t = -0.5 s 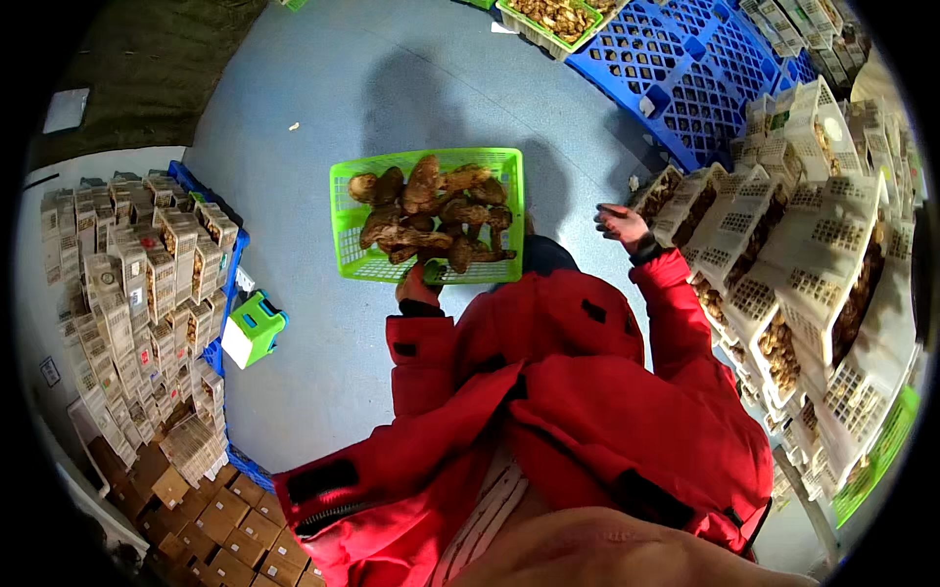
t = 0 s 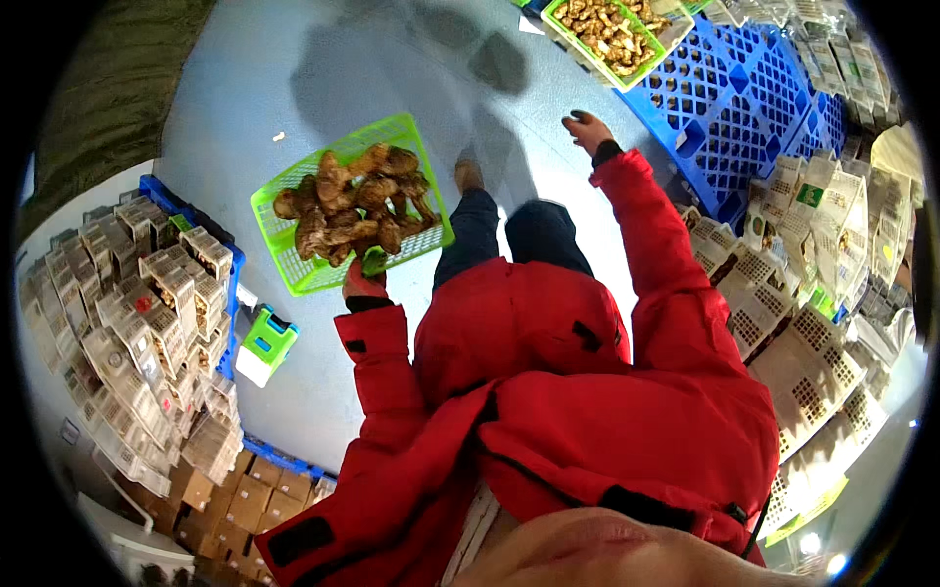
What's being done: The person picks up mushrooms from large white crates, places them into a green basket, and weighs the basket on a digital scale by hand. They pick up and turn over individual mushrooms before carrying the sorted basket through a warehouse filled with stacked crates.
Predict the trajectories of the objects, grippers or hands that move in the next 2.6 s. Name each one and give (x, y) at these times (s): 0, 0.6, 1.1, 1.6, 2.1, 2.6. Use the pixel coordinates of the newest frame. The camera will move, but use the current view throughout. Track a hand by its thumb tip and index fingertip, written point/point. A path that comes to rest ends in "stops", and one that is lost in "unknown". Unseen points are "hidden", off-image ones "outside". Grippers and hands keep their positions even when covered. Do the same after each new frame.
green basket of large brown mushrooms: (352, 203) (265, 193) (265, 149) (267, 140) (282, 152) (285, 100)
white paper label with handwriting: (530, 25) (530, 25) (515, 24) (499, 24) (482, 24) outside
left hand: (358, 266)/(364, 257) (276, 228)/(285, 220) (271, 186)/(282, 176) (269, 174)/(278, 166) (277, 185)/(285, 182) (267, 142)/(273, 144)
right hand: (556, 120)/(563, 112) (510, 50)/(537, 49) (531, 41)/(545, 41) (523, 38)/(537, 35) (498, 17)/(497, 16) outside

